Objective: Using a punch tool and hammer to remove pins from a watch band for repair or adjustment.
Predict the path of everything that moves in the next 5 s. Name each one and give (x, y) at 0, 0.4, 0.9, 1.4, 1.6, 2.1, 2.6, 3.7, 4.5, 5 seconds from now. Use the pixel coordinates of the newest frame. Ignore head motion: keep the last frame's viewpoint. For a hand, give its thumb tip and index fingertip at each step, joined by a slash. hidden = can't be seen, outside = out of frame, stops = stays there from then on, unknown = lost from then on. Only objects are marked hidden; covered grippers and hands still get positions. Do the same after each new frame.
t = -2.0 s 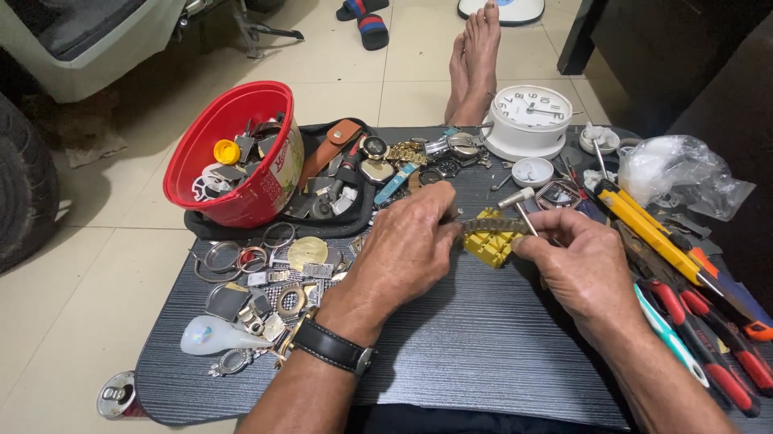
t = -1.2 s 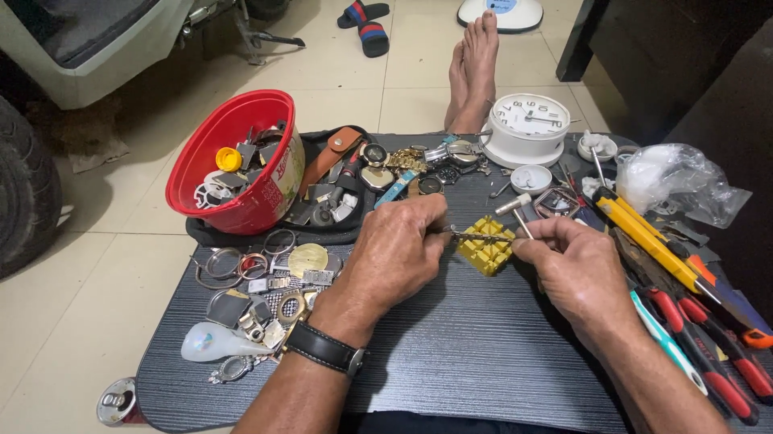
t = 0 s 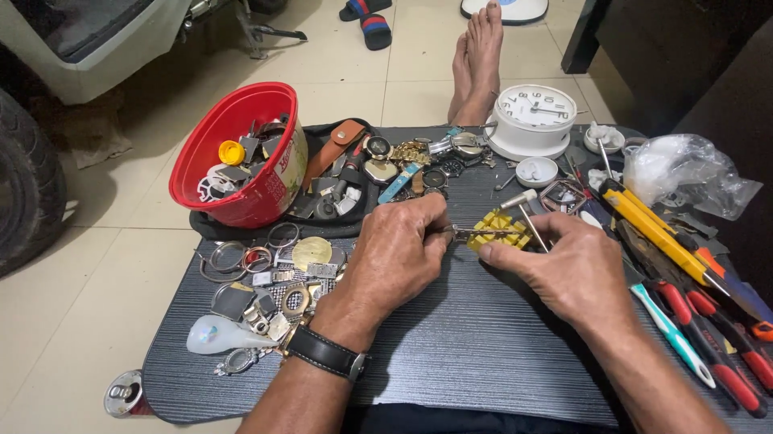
small watchmaker's hammer: (527, 216) (529, 213) (529, 212) (530, 213) (529, 213) (529, 212) (529, 213) (531, 199) (509, 190) (513, 184)
thin metal pin punch: hidden hidden (434, 188) (441, 197) (443, 199) (441, 199) (442, 200) (468, 205) (477, 205) (475, 206)
left hand: (441, 240)/(436, 243) (443, 241)/(441, 244) (451, 206)/(441, 176) (443, 210)/(437, 194) (448, 210)/(450, 208) (450, 211)/(454, 210) (451, 212)/(455, 213) (469, 222)/(471, 215) stops
right hand: (487, 255)/(531, 229) (493, 225)/(522, 245) (494, 236)/(519, 246) (494, 236)/(520, 251) (495, 234)/(519, 245) (496, 234)/(521, 243) (495, 234)/(521, 245) (544, 213)/(538, 216) (525, 211)/(524, 209) (529, 205)/(528, 200)

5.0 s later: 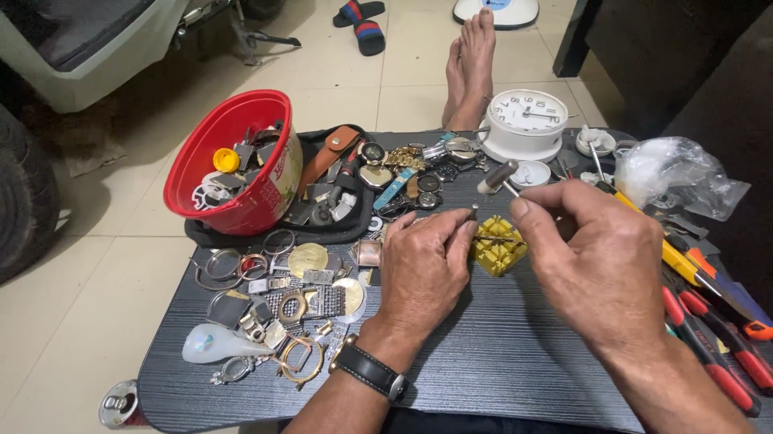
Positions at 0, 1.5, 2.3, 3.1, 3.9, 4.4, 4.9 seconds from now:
small watchmaker's hammer: (511, 189) (524, 219) (522, 217) (524, 218) (505, 183) (519, 174) (518, 220)
thin metal pin punch: (473, 211) (453, 211) (465, 207) (469, 206) (479, 210) stops
left hand: (470, 230)/(473, 220) (456, 223)/(456, 240) (465, 228)/(467, 230) (468, 226)/(465, 223) (470, 228)/(473, 220) (469, 230)/(474, 221) (467, 233)/(468, 226)
right hand: (526, 211)/(526, 205) (517, 240)/(530, 238) (517, 237)/(527, 236) (521, 237)/(528, 239) (530, 195)/(519, 194) (537, 194)/(533, 183) (489, 254)/(524, 229)

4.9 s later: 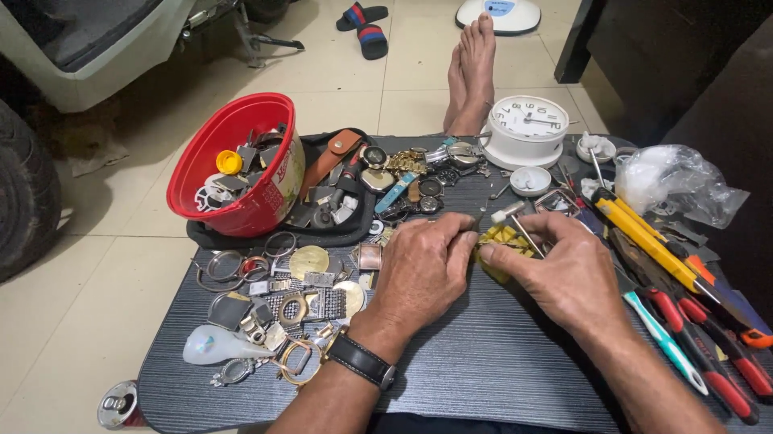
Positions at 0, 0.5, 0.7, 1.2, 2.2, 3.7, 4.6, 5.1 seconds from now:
small watchmaker's hammer: (518, 225) (512, 221) (511, 222) (517, 193) (497, 204) (500, 208) (517, 193) (524, 206)
left hand: (467, 238)/(469, 231) (470, 237)/(476, 227) (470, 236)/(477, 227) (472, 243)/(478, 234) (474, 257)/(472, 232) (472, 255)/(465, 250) (471, 264)/(465, 244) (463, 262)/(469, 246)
right hand: (489, 259)/(524, 234) (489, 252)/(514, 221) (490, 253)/(512, 220) (537, 219)/(532, 203) (491, 223)/(496, 223) (484, 229)/(501, 243) (505, 203)/(512, 228) (505, 214)/(514, 245)

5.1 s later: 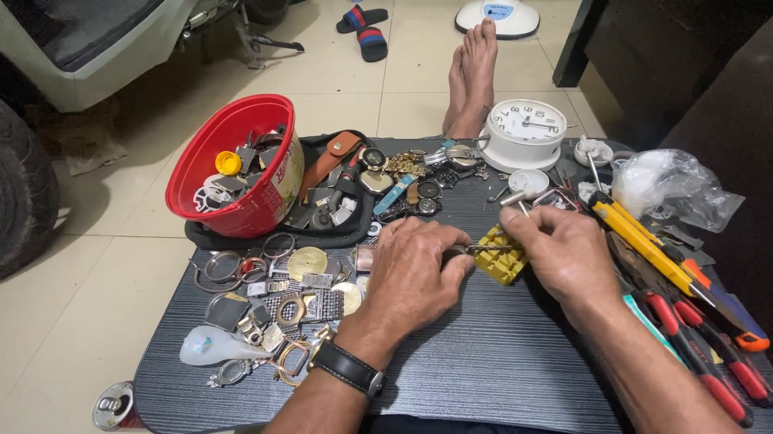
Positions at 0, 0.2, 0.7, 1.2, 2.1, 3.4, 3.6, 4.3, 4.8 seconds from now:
small watchmaker's hammer: (521, 206) (518, 209) (513, 208) (542, 209) (527, 222) stops
left hand: (460, 261)/(466, 246) (463, 261)/(469, 245) (482, 246)/(476, 225) (457, 223)/(457, 219) (451, 220)/(452, 223) (459, 227)/(461, 232) (448, 228)/(443, 189) (463, 247)/(468, 248) (441, 223)/(436, 171)
right hand: (502, 214)/(511, 245) (503, 219)/(510, 246) (495, 221)/(506, 245) (513, 231)/(520, 230) (498, 247)/(510, 246) stops

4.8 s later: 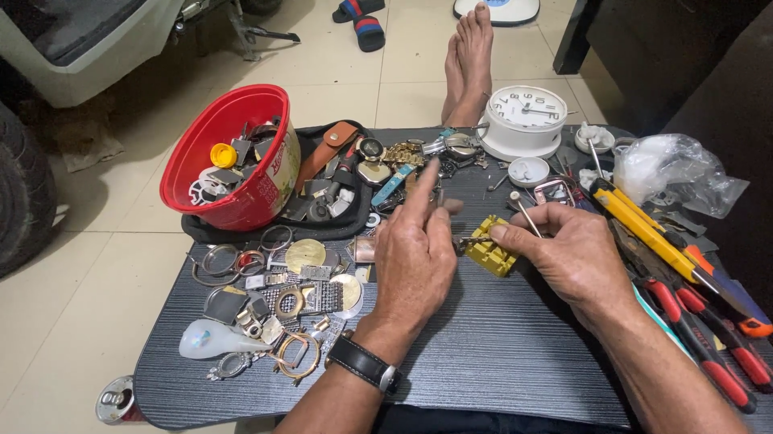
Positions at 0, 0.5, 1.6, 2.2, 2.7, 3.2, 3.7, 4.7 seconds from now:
small watchmaker's hammer: (524, 212) (524, 211) (523, 209) (528, 196) (504, 202) (516, 169) (512, 177) (506, 198)
wristwatch with dark metal link band: (473, 240) (473, 239) (480, 240) (493, 238) (486, 236) (493, 235) (495, 235) (468, 239)
thin metal pin punch: hidden (443, 199) (458, 207) (479, 216) (479, 216) (478, 213) (482, 211) hidden
left hand: (438, 215)/(433, 161) (454, 212)/(448, 205) (466, 220)/(461, 213) (475, 232)/(476, 224) (473, 236)/(479, 225) (473, 231)/(476, 223) (477, 230)/(480, 222) (456, 257)/(451, 221)
right hand: (497, 237)/(510, 235) (496, 237)/(510, 236) (496, 237)/(511, 233) (535, 210)/(523, 219) (503, 223)/(511, 208) (533, 183)/(530, 193) (533, 190)/(530, 203) (489, 216)/(494, 226)

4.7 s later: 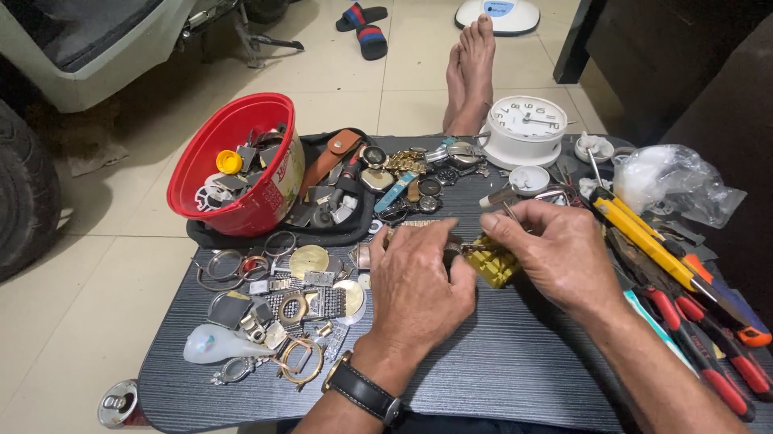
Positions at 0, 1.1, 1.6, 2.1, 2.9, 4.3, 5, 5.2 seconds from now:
small watchmaker's hammer: (506, 207) (503, 211) (497, 215) (491, 217) (486, 214) (513, 194) (494, 214) (529, 165)
wristwatch with dark metal link band: (469, 247) (471, 246) (469, 245) (468, 247) hidden (499, 246) stops
left hand: (457, 265)/(452, 229) (468, 261)/(468, 243) (460, 256)/(463, 243) (459, 257)/(463, 253) (464, 247)/(469, 252) (476, 246)/(477, 243) stops
right hand: (489, 225)/(495, 235) (489, 229)/(496, 218) (485, 225)/(492, 231) (476, 226)/(486, 226) (470, 222)/(480, 243) (524, 214)/(519, 221) (513, 229)/(506, 220) (542, 184)/(537, 190)

